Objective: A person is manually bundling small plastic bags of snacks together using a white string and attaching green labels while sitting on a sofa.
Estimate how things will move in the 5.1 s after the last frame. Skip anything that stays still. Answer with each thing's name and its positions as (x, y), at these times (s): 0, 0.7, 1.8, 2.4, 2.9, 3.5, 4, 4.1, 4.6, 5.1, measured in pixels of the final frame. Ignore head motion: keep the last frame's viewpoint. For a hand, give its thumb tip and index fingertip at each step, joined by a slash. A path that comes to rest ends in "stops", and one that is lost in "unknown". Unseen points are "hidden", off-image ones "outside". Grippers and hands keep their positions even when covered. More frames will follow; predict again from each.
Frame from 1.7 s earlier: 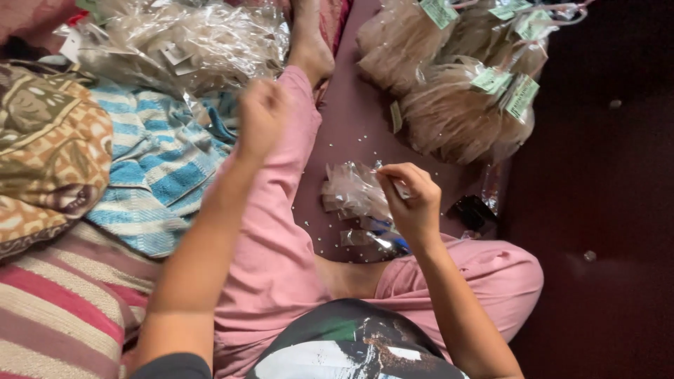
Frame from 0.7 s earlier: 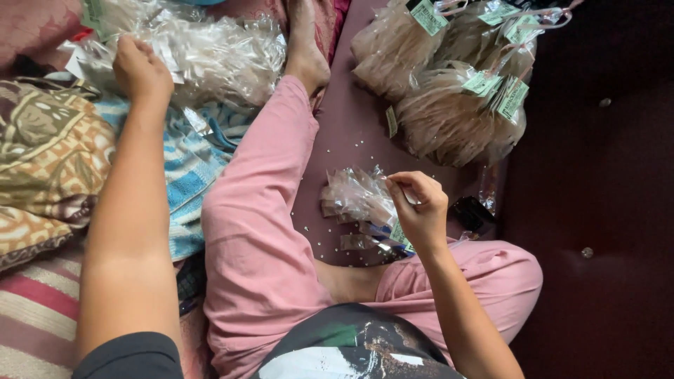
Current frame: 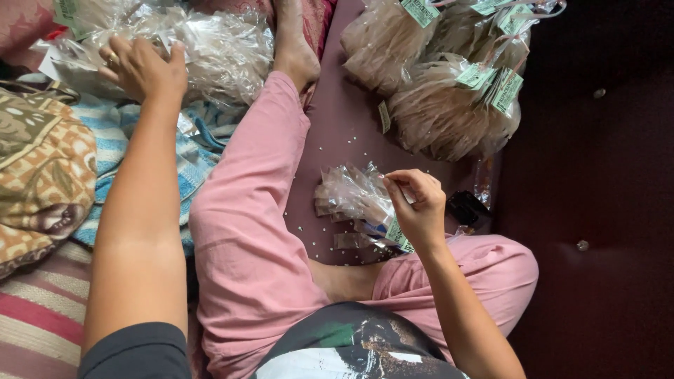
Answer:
bundle of snack bags with green labels: (356, 196) (370, 199) (372, 207) (376, 200) (359, 180) (348, 189) (363, 204) (362, 200) (364, 183) (363, 186)
small clear snack bag: (158, 47) (349, 158) (367, 182) (370, 192) hidden hidden hidden hidden hidden hidden
small clear snack bag: hidden hidden hidden hidden (175, 69) (165, 57) (345, 171) (359, 178) (372, 182) hidden
left hand: (174, 43)/(155, 53) (347, 166)/(356, 158) (367, 184)/(375, 179) (358, 177)/(359, 180) (353, 184)/(355, 190) (169, 68)/(163, 64) (347, 182)/(354, 168) (350, 190)/(358, 176) (360, 193)/(368, 181) (366, 186)/(363, 190)
right hand: (386, 181)/(388, 183) (385, 179)/(387, 177) (375, 186)/(378, 186) (393, 198)/(399, 195) (362, 196)/(360, 193) (383, 185)/(385, 187) (366, 179)/(369, 180) (364, 182)/(367, 182) (367, 184)/(370, 183) (360, 202)/(375, 173)

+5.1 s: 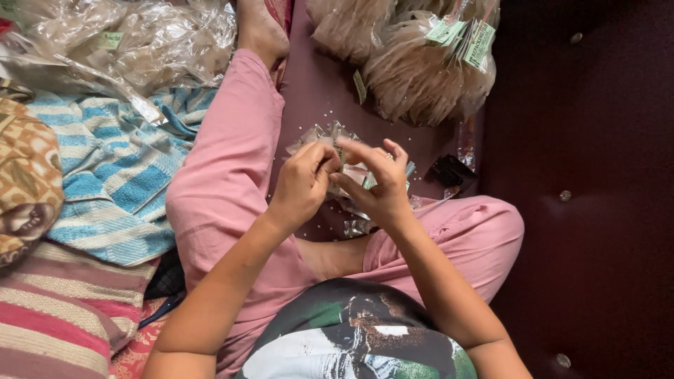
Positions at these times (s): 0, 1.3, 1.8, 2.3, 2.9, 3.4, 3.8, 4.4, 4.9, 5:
bundle of snack bags with green labels: (335, 158) (312, 164) (313, 162) (318, 165) (327, 150) (327, 146) (327, 148) (334, 155) (326, 149) (324, 152)
small clear snack bag: (111, 42) (108, 44) (80, 37) (105, 11) (333, 153) (336, 152) (343, 151) hidden hidden hidden
left hand: (337, 157)/(336, 163) (120, 61)/(119, 37) (84, 57)/(92, 47) (264, 19)/outside (328, 172)/(330, 152) (327, 171)/(331, 154) (333, 168)/(338, 156) (341, 166)/(338, 169) (312, 158)/(312, 162) (312, 162)/(313, 164)
right hand: (334, 175)/(345, 143) (350, 168)/(354, 166) (355, 167)/(357, 164) (357, 165)/(361, 165) (337, 159)/(338, 159) (335, 162)/(336, 162) (339, 159)/(340, 159) (344, 177)/(346, 171) (323, 171)/(323, 144) (323, 171)/(316, 164)

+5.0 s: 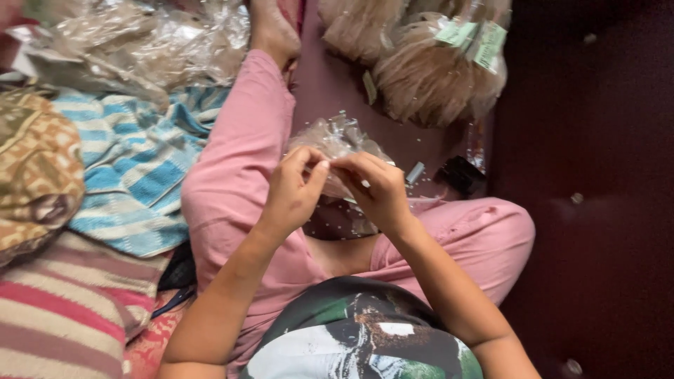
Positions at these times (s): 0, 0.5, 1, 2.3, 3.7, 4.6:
bundle of snack bags with green labels: (337, 153) (322, 161) (322, 158) (338, 176) (329, 159) (321, 159)
small clear snack bag: hidden hidden (106, 47) (353, 146) hidden hidden
left hand: (324, 163)/(325, 164) (117, 55)/(124, 42) (112, 41)/(92, 23) (357, 135)/(355, 129) (321, 167)/(325, 169) (186, 35)/(188, 38)
right hand: (335, 171)/(329, 164) (370, 151)/(370, 151) (370, 149)/(371, 149) (351, 160)/(352, 160) (331, 176)/(324, 173) (361, 152)/(363, 156)

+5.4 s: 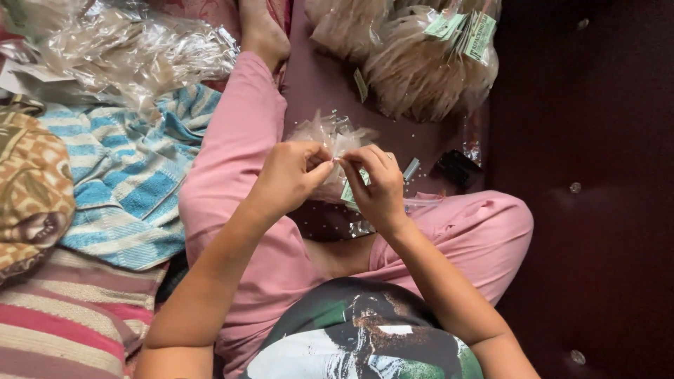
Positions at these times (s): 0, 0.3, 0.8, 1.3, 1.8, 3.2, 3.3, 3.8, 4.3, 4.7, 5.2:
bundle of snack bags with green labels: (333, 163) (334, 159) (335, 157) (332, 155) (317, 155) (326, 147) (330, 147) (328, 146) (327, 150) (327, 148) (302, 162)
small clear snack bag: (333, 145) (332, 151) (335, 159) hidden hidden hidden hidden hidden hidden hidden hidden
left hand: (331, 164)/(334, 162) (329, 164)/(339, 155) (334, 161)/(342, 159) (322, 157)/(324, 163) (299, 151)/(305, 153) (328, 173)/(331, 151) (330, 172)/(332, 148) (332, 178)/(339, 154) (331, 166)/(331, 166) (309, 154)/(309, 161) (213, 97)/(213, 90)
right hand: (340, 158)/(344, 158) (340, 163)/(341, 163) (341, 165)/(343, 163) (325, 180)/(333, 136) (328, 164)/(320, 164) (338, 160)/(339, 160) (337, 159)/(339, 161) (337, 161)/(340, 162) (327, 178)/(329, 148) (317, 177)/(320, 134) (337, 154)/(332, 155)

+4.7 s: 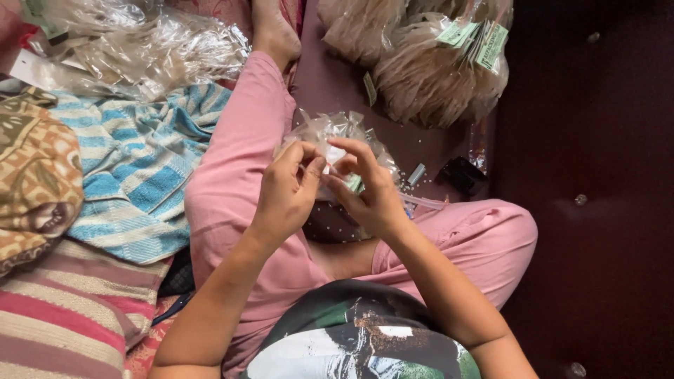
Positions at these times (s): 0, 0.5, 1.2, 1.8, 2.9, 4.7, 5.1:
bundle of snack bags with green labels: (339, 151) (313, 163) (314, 161) (330, 155) (319, 159) (320, 150) (341, 156)
small clear snack bag: hidden hidden (106, 51) (321, 149) (327, 166) hidden hidden
left hand: (321, 156)/(321, 162) (226, 95)/(227, 88) (89, 47)/(86, 44) (332, 174)/(333, 152) (334, 173)/(334, 176) unknown
right hand: (327, 179)/(333, 136) (348, 156)/(344, 158) (354, 157)/(354, 159) (348, 165)/(348, 164) (352, 177)/(352, 169) (368, 151)/(368, 149) (356, 149)/(357, 148)

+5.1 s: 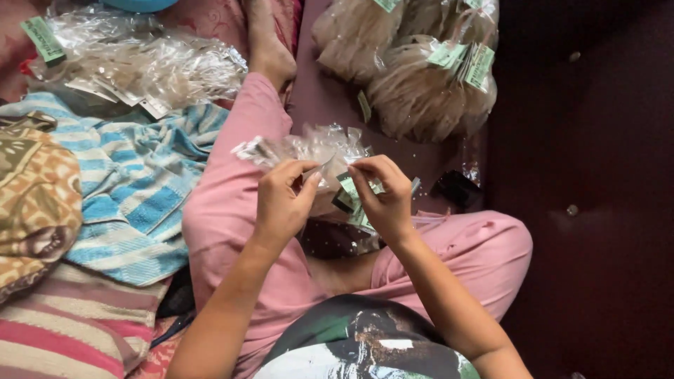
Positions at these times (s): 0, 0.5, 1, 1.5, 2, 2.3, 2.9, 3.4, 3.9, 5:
bundle of snack bags with green labels: (335, 174) (336, 169) (336, 172) (326, 175) (332, 186) (340, 186) (377, 194) (351, 189) (376, 199) (362, 226)
white plastic string: hidden hidden hidden (334, 187) (376, 204) (439, 170) (477, 149) (407, 133) (413, 134) (379, 168)
small clear snack bag: (290, 156) (307, 168) (318, 173) (317, 161) hidden hidden hidden hidden hidden hidden
left hand: (319, 174)/(321, 166) (329, 189)/(332, 168) (324, 189)/(332, 182) (309, 181)/(314, 186) (284, 166)/(290, 172) (233, 73)/(232, 65) (298, 4)/(320, 57) (299, 67)/(299, 71) (322, 45)/(345, 56) (406, 152)/(387, 139)
right hand: (350, 166)/(351, 166) (336, 180)/(338, 180) (337, 188)/(335, 183) (340, 189)/(341, 185) (384, 224)/(391, 188) (467, 166)/(481, 158) (520, 132)/(529, 125) (451, 95)/(458, 104) (471, 82)/(479, 94) (419, 98)/(419, 96)

